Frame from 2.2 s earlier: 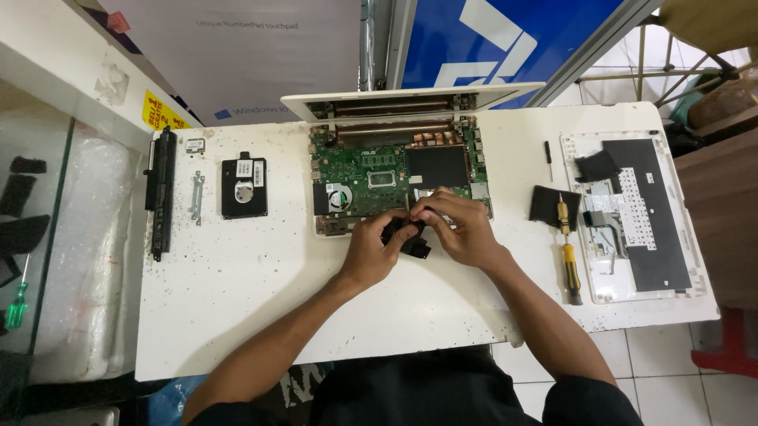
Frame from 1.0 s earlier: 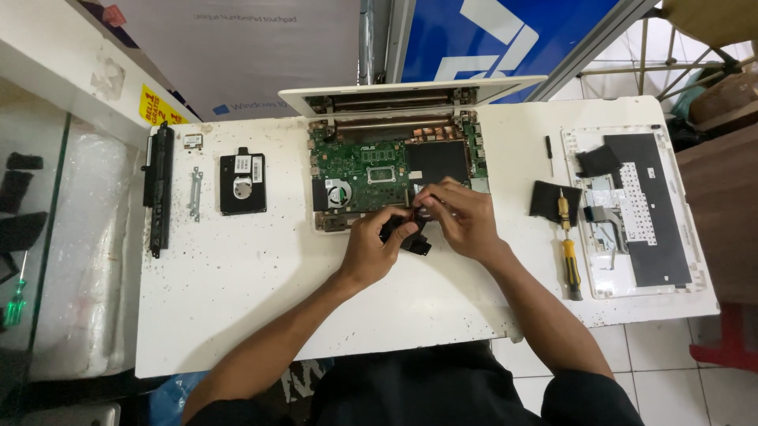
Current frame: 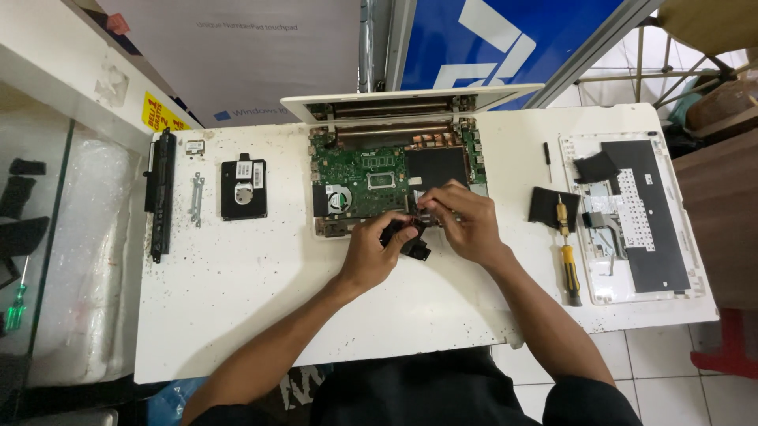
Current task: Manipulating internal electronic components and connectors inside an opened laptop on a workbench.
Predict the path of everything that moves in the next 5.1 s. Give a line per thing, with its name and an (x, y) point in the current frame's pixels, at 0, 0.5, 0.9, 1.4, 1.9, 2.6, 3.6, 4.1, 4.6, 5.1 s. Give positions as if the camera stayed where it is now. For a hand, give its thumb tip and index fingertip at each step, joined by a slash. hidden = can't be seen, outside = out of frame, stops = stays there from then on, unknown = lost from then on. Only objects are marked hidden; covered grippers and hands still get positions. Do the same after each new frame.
right hand: (423, 201)/(416, 203) (423, 206)/(416, 208) (423, 205)/(416, 207) (423, 205)/(416, 210) (428, 198)/(421, 200) (414, 217)/(409, 215) (421, 210)/(414, 211) (419, 210)/(414, 213) (424, 204)/(417, 209) (426, 203)/(419, 207)

